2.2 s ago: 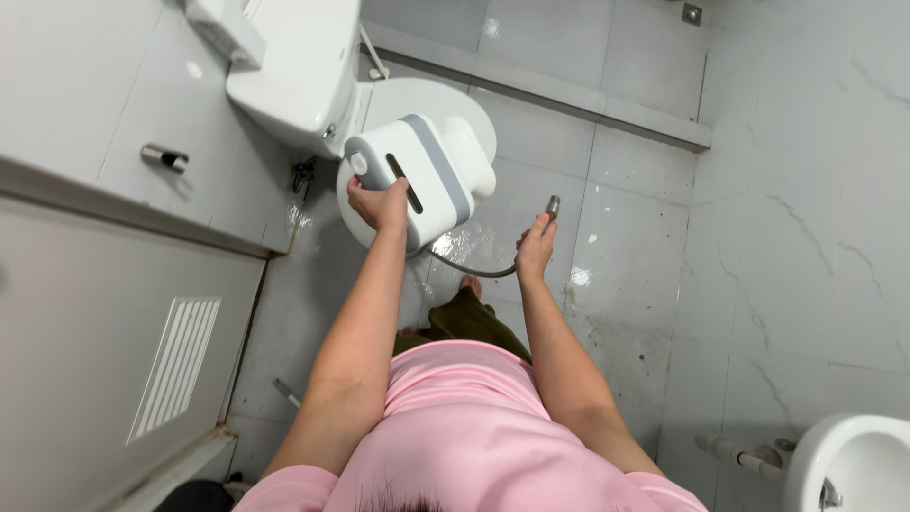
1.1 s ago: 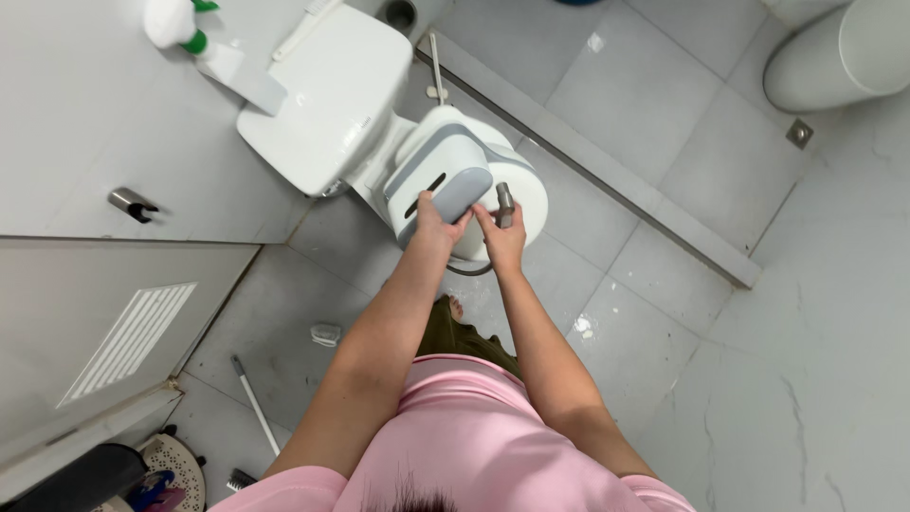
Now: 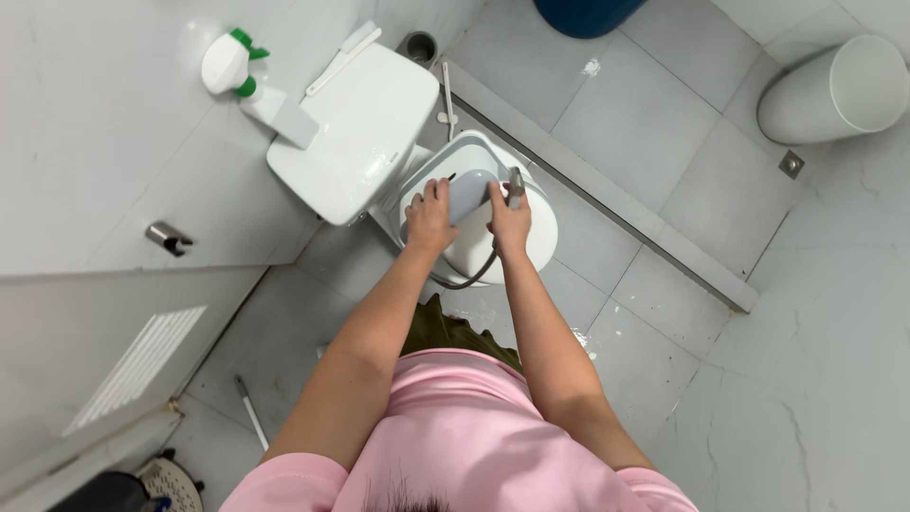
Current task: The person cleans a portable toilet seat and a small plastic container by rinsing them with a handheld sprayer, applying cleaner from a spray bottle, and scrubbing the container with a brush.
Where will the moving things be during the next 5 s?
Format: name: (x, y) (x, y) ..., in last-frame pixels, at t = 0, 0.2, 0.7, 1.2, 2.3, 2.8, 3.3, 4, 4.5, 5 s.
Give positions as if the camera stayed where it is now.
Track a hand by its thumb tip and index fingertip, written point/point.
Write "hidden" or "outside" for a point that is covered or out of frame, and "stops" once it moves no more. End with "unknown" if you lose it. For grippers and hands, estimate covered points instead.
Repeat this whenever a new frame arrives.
white and grey portable potty toilet: (473, 210) (477, 221) (476, 253) (480, 263) outside stops
metal handheld sprayer with hose: (515, 189) (531, 217) (550, 283) (552, 310) (356, 444) outside outside outside outside outside
left hand: (452, 232)/(443, 180) (453, 223)/(432, 172) (435, 242)/(406, 210) (438, 242)/(410, 206) (314, 326)/(329, 329) (196, 430)/(219, 441) outside outside outside outside
right hand: (488, 182)/(499, 184) (515, 210)/(515, 221) (536, 276)/(534, 285) (538, 305)/(535, 313) (364, 455)/(368, 453) outside outside outside outside outside

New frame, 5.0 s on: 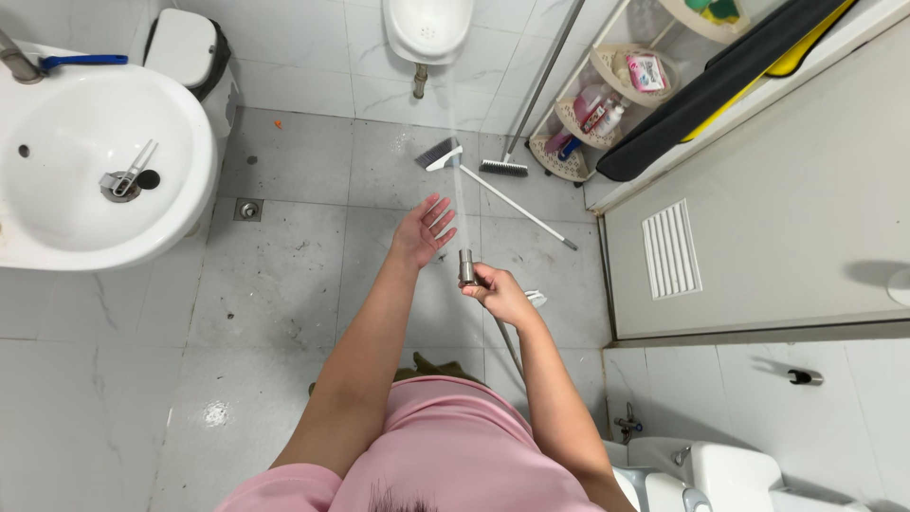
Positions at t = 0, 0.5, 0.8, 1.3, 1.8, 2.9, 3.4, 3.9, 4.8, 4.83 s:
metal handheld sprayer with hose: (468, 270) (469, 263) (470, 261) (465, 256) (442, 264) (607, 327) (765, 416) (817, 424) (823, 442) (823, 442)
left hand: (426, 203)/(436, 197) (422, 201)/(431, 195) (424, 204)/(433, 197) (425, 203)/(434, 198) (422, 204)/(431, 200) (540, 274)/(548, 275) (665, 374)/(669, 378) (683, 380)/(684, 385) (669, 469)/(673, 482) (669, 471)/(673, 484)
right hand: (463, 290)/(463, 284) (466, 285)/(461, 273) (466, 281)/(462, 268) (458, 274)/(459, 265) (441, 285)/(444, 281) (568, 319)/(578, 321) (716, 401)/(731, 403) (757, 408)/(773, 414) outside outside

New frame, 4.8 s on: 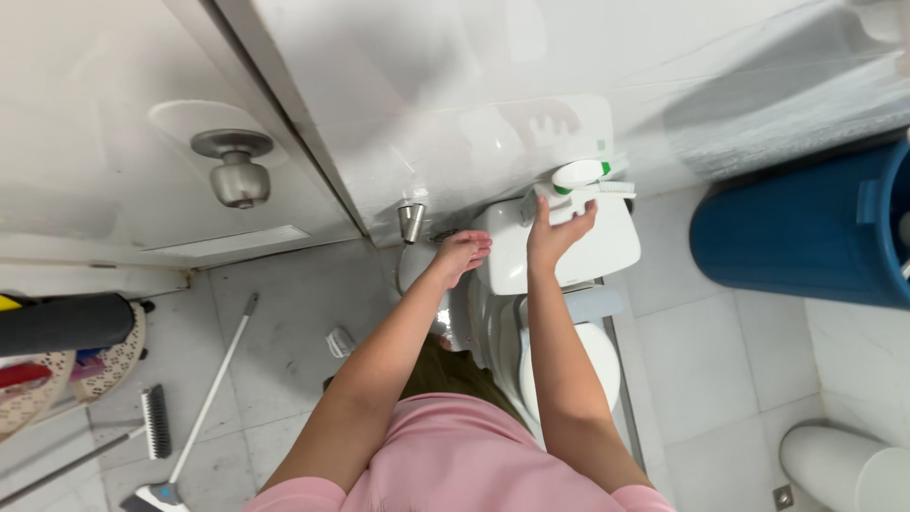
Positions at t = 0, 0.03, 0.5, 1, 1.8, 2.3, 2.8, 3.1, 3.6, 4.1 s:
white spray bottle with green nozzle: (566, 186) (566, 186) (525, 225) (381, 383) outside outside outside outside outside outside
left hand: (475, 248)/(487, 237) (477, 249)/(488, 237) (447, 265)/(454, 250) (350, 333)/(349, 319) outside outside outside outside outside outside
right hand: (541, 197)/(595, 199) (540, 195)/(598, 196) (507, 214)/(534, 194) (374, 351)/(373, 322) outside outside outside outside outside outside

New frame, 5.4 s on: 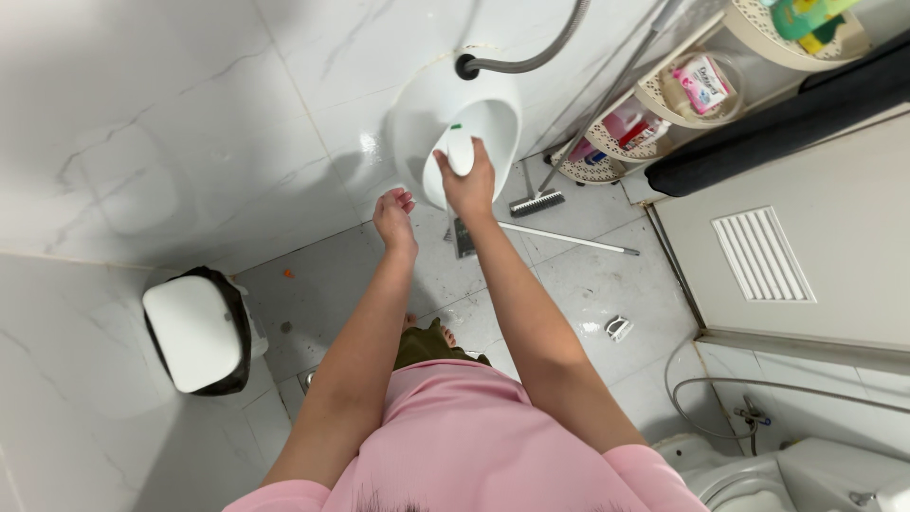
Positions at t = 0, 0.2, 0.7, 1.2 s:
white spray bottle with green nozzle: (459, 162) (469, 157) (465, 222) (493, 181)
left hand: (389, 194)/(401, 192) (395, 192)/(407, 187) (403, 219)/(415, 214) (417, 218)/(428, 213)
right hand: (435, 152)/(461, 138) (445, 151)/(467, 134) (453, 230)/(462, 212) (472, 175)/(483, 164)

